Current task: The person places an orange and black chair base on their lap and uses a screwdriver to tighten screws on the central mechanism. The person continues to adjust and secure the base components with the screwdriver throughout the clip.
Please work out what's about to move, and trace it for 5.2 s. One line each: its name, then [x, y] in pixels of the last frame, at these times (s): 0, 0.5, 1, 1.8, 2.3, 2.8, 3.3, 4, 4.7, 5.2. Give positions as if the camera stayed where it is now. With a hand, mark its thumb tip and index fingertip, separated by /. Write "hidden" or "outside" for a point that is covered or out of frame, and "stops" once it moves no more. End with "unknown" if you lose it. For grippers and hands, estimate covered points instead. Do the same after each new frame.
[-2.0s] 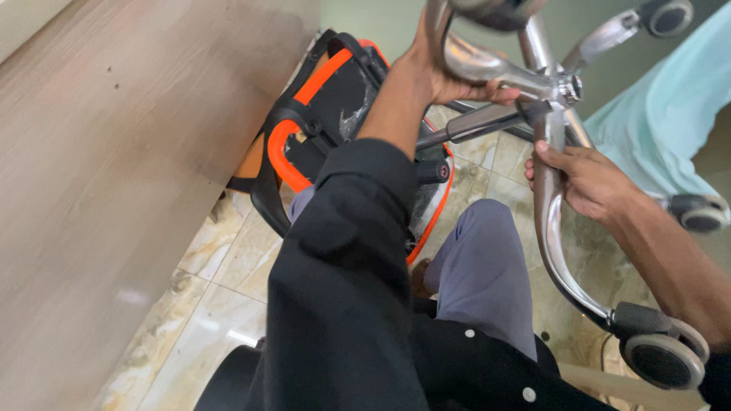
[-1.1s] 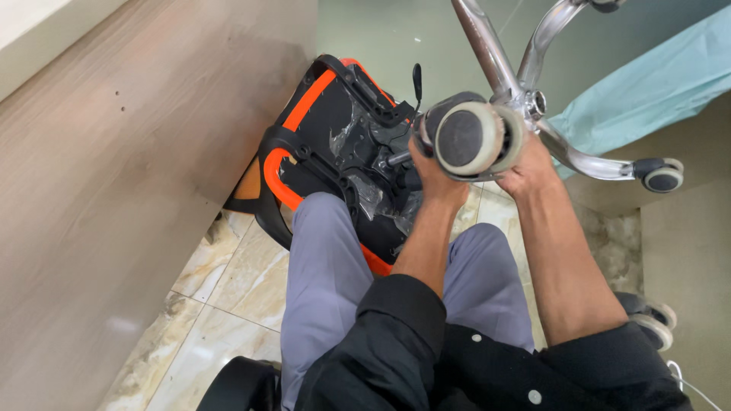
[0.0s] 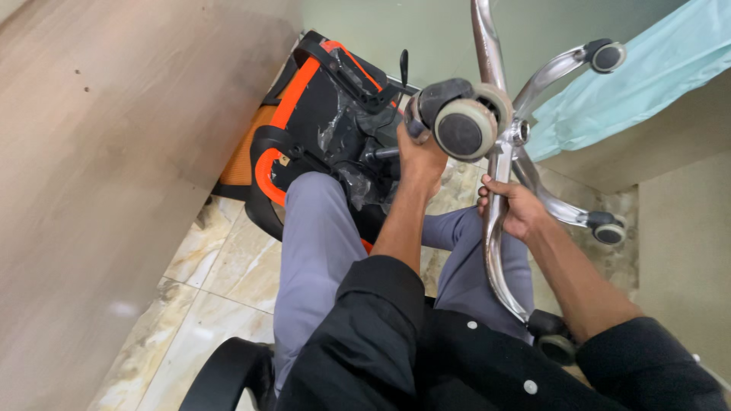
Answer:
orange and black office chair: [368, 154] [373, 143] [340, 154] [399, 160] [375, 145] [379, 146] [398, 155] [366, 136] [372, 128] [367, 135]
left hand: [453, 120]/[427, 102] outside [448, 157]/[448, 157] [361, 42]/[393, 34] outside outside outside [458, 234]/[421, 195] [427, 258]/[425, 206] [407, 265]/[422, 205]
right hand: [485, 175]/[484, 182] [471, 89]/[462, 105] [450, 81]/[431, 104] [430, 179]/[432, 184] [415, 186]/[409, 193] [429, 181]/[418, 201] [424, 193]/[418, 198] [426, 199]/[413, 205] [460, 148]/[450, 150] [457, 145]/[448, 143]

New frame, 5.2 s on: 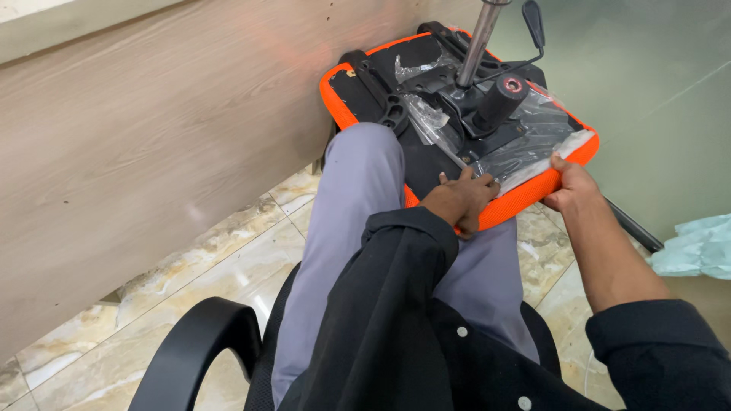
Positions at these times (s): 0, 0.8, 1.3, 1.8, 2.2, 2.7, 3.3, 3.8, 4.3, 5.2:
orange and black office chair: [466, 112] [476, 102] [466, 109] [472, 116] [475, 117] [475, 122] [484, 138] [486, 143] [488, 144] [492, 142]
left hand: [459, 232]/[495, 187] [458, 230]/[495, 185] [451, 237]/[488, 194] [399, 194]/[451, 179] [393, 202]/[451, 184] [384, 199]/[430, 173] [446, 157]/[451, 146] [453, 152]/[454, 149] [453, 154]/[453, 150] [455, 162]/[453, 159]
right hand: [552, 151]/[544, 150] [527, 160]/[562, 156] [486, 102]/[491, 95] [498, 105]/[508, 98] [507, 110]/[519, 101] [508, 116]/[523, 109] [501, 127]/[518, 118] [500, 130]/[517, 120] [502, 132]/[519, 120] [503, 138]/[522, 127]

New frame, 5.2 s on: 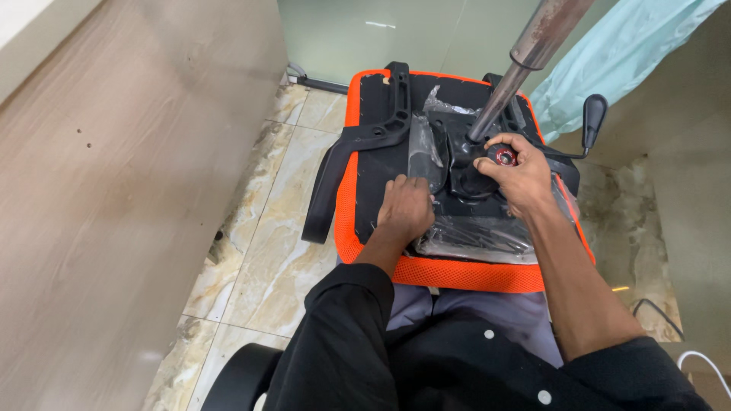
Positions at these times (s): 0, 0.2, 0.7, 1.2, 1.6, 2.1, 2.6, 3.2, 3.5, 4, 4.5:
orange and black office chair: [463, 169] [460, 169] [459, 173] [457, 171] [451, 168] [446, 171] [445, 171] [450, 169] stops
red and black screwdriver: hidden hidden hidden hidden hidden outside outside [563, 173] [527, 161] [525, 169] [529, 164]
left hand: [432, 199]/[425, 194] [431, 201]/[425, 196] [472, 180]/[475, 147] [513, 170]/[493, 149] [511, 156]/[486, 147] [512, 158]/[484, 151] [509, 160]/[474, 140] [491, 188]/[477, 140] [480, 193]/[473, 136] [486, 191]/[474, 142] [488, 190]/[477, 146]
right hand: [477, 165]/[489, 148] [477, 166]/[488, 148] [477, 168]/[485, 142] [596, 149]/[606, 140] outside outside outside [589, 151]/[604, 136] [540, 145]/[558, 129] [520, 153]/[536, 134] [517, 161]/[527, 142]

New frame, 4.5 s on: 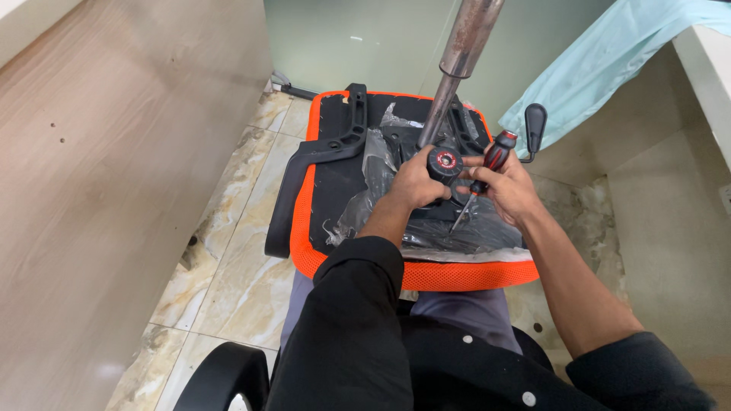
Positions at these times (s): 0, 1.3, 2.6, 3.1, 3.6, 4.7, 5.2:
red and black screwdriver: [485, 174] [483, 177] [429, 177] [428, 173] [427, 164] [420, 167] [419, 171]
left hand: [449, 198]/[439, 156] [417, 205]/[423, 158] [398, 224]/[390, 199] [393, 221]/[391, 201] [399, 224]/[402, 198] [396, 219]/[397, 207] [398, 213]/[398, 204]
right hand: [474, 171]/[484, 152] [473, 183]/[480, 161] [410, 181]/[421, 169] [411, 177]/[427, 165] [408, 173]/[423, 161] [405, 176]/[418, 155] [407, 174]/[430, 137]

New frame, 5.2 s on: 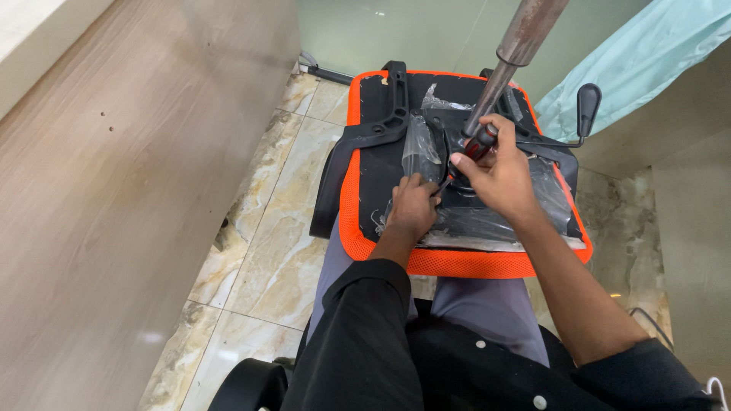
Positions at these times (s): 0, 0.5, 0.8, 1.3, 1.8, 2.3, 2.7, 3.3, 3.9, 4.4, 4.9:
red and black screwdriver: [468, 156] [472, 165] [470, 164] [471, 166] [473, 170] [475, 167] [474, 162] [474, 165] [475, 167] [477, 167] [478, 172]
right hand: [455, 159]/[483, 121] [464, 160]/[488, 137] [468, 161]/[479, 133] [471, 155]/[483, 134] [473, 159]/[482, 139] [487, 168]/[489, 146] [471, 161]/[488, 137] [467, 155]/[483, 141] [482, 166]/[484, 137] [481, 166]/[489, 137] [482, 168]/[491, 146]

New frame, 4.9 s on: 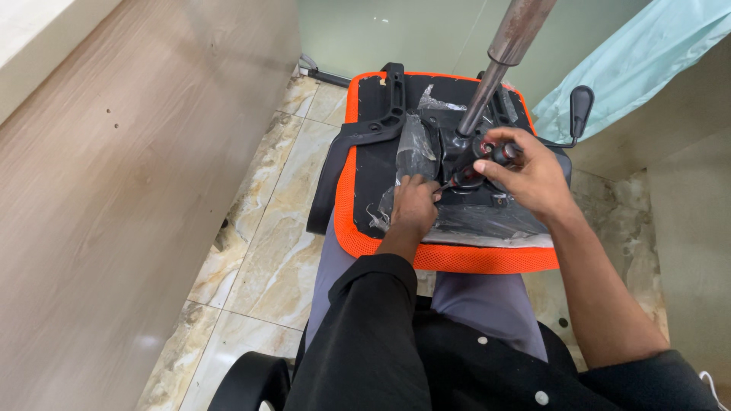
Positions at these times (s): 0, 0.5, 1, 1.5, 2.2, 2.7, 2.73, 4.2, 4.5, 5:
red and black screwdriver: [475, 170] [472, 171] [474, 174] [475, 178] [472, 180] [470, 177] [470, 177] [461, 175] [463, 174] [473, 169]
right hand: [479, 166]/[488, 145] [473, 161]/[484, 149] [475, 165]/[492, 154] [477, 173]/[490, 158] [483, 182]/[480, 163] [485, 180]/[477, 165] [485, 182]/[476, 166] [713, 98]/[687, 98] [545, 154]/[550, 117] [470, 167]/[491, 147]

